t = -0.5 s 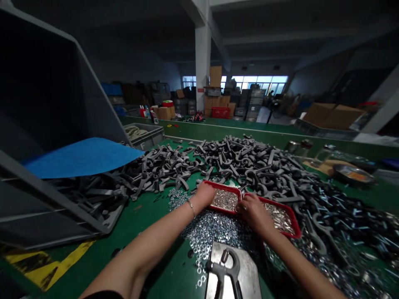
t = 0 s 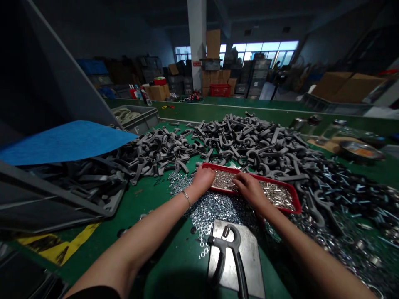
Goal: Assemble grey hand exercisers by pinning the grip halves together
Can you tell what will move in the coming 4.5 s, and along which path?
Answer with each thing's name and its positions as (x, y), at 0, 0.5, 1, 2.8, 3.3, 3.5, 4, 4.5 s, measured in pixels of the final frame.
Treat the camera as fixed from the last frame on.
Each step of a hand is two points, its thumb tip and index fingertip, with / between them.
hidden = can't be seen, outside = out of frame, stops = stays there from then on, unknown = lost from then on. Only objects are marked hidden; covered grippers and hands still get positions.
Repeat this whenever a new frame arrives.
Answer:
wooden-handled claw hammer: hidden (303, 274) (303, 274) hidden hidden hidden (267, 243) (268, 246)
left hand: (215, 178)/(212, 176) (217, 176)/(215, 172) (216, 228)/(218, 228) (216, 177)/(215, 172) (215, 178)/(217, 178) (221, 208)/(224, 210) (231, 223)/(231, 229) (232, 223)/(230, 229)
right hand: (235, 183)/(234, 185) (234, 249)/(233, 252) (234, 255)/(226, 251) unknown

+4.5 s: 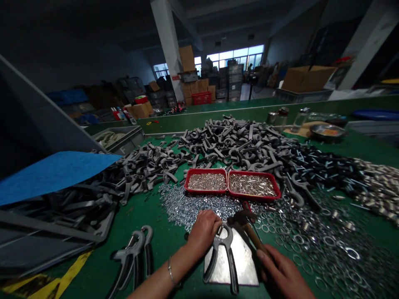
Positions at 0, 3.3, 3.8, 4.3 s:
wooden-handled claw hammer: (251, 233) (261, 237) stops
right hand: (257, 251)/(257, 265) outside/(283, 283) (351, 288)/(332, 264) (231, 274)/(229, 271)

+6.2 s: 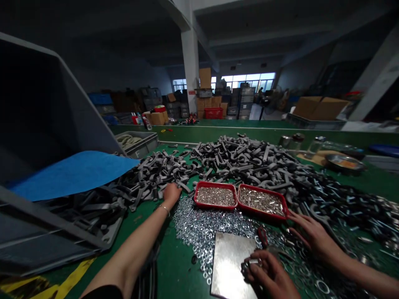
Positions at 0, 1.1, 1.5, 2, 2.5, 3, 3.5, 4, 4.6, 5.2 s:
grey grip half with screw socket: (176, 186) outside (221, 267) (232, 264) (241, 272) (227, 252) (234, 261) (226, 264) (232, 270) (239, 275)
steel coil spring: (253, 262) (246, 272) (217, 244) (228, 250) (234, 253) (220, 237) (227, 243) (218, 247) (223, 249) (233, 254)
left hand: (185, 185)/(182, 183) outside/(257, 288) (230, 252)/(234, 268) (239, 254)/(241, 259) (246, 263)/(245, 260) (232, 241)/(234, 244) (243, 246)/(245, 257) (230, 252)/(234, 261) (234, 255)/(241, 268) (244, 263)/(245, 267)
right hand: (254, 263)/(253, 261) (247, 278)/(246, 279) (295, 278)/(288, 282) (270, 269)/(262, 264) (255, 288)/(253, 281) (273, 273)/(263, 248) (328, 216)/(330, 212) unknown

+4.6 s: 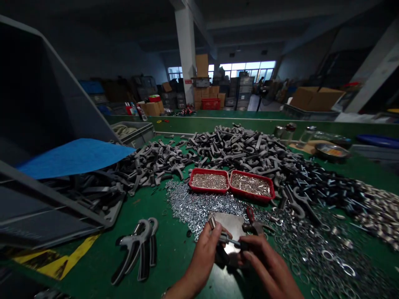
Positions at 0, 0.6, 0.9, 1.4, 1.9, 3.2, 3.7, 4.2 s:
wooden-handled claw hammer: (259, 233) (259, 233) (259, 233) (259, 233) (259, 233) hidden (265, 242) (259, 235)
grey grip half with screw socket: (219, 239) (226, 242) (224, 241) (220, 266) (222, 281) (218, 228) (221, 234) (224, 234)
steel coil spring: (213, 223) (221, 226) (220, 228) (215, 251) (218, 268) (229, 225) stops
adjustment screw with black knob: (239, 244) (238, 245) (234, 243) (232, 269) (229, 281) (224, 242) stops
left hand: (219, 224)/(226, 234) (227, 228)/(229, 233) (225, 233)/(228, 233) (220, 262)/(224, 268) (222, 280)/(227, 278) (248, 190)/(247, 185) (229, 212)/(229, 216) (228, 231)/(225, 222)
right hand: (247, 252)/(241, 242) (238, 252)/(231, 245) (231, 244)/(227, 260) (228, 287)/(226, 297) (228, 290)/outside unknown

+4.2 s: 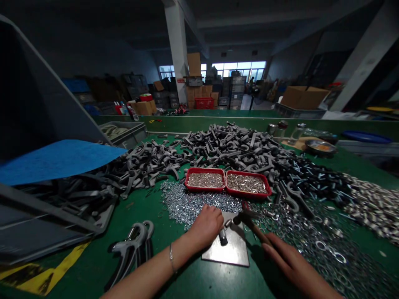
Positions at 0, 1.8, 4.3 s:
wooden-handled claw hammer: (256, 231) (250, 211) (250, 211)
grey grip half with screw socket: (221, 233) (234, 229) (227, 237)
grey hooked grip half: hidden (175, 154) (218, 226)
steel coil spring: (228, 223) (244, 220) (230, 226)
adjustment screw with black knob: (224, 242) hidden (237, 246)
left hand: (225, 229)/(223, 220) (181, 159)/(178, 157) (236, 181)/(236, 183)
right hand: (262, 244)/(259, 247) (243, 220)/(238, 220) (241, 181)/(241, 182)

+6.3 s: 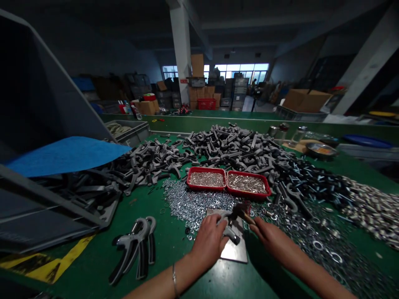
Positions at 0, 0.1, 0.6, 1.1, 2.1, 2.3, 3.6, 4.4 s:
wooden-handled claw hammer: (247, 218) (248, 218) (280, 221) (279, 224) (279, 224) (279, 224) (279, 224) hidden
red-handled awl: hidden hidden (248, 210) (246, 206) (239, 212) (228, 202) (248, 200) hidden
grey grip half with screw socket: (228, 233) (228, 233) (225, 223) (224, 233) (221, 235) stops
grey hooked grip half: (221, 215) (220, 216) (222, 217) (238, 236) (233, 242) (233, 243) (232, 236) (232, 233)
adjustment screw with black knob: (236, 240) (239, 240) hidden hidden hidden hidden hidden (211, 232)
left hand: (226, 237)/(227, 221) (224, 236)/(221, 213) (228, 226)/(221, 207) (227, 246)/(223, 226) (223, 244)/(222, 231) (223, 243)/(223, 230) (226, 241)/(223, 224) (201, 176)/(201, 177)
right hand: (250, 226)/(250, 231) (247, 228)/(246, 232) (279, 220)/(282, 233) (245, 209)/(249, 211) (232, 219)/(233, 221) (230, 207)/(229, 212) (250, 208)/(251, 210) (213, 180)/(214, 176)

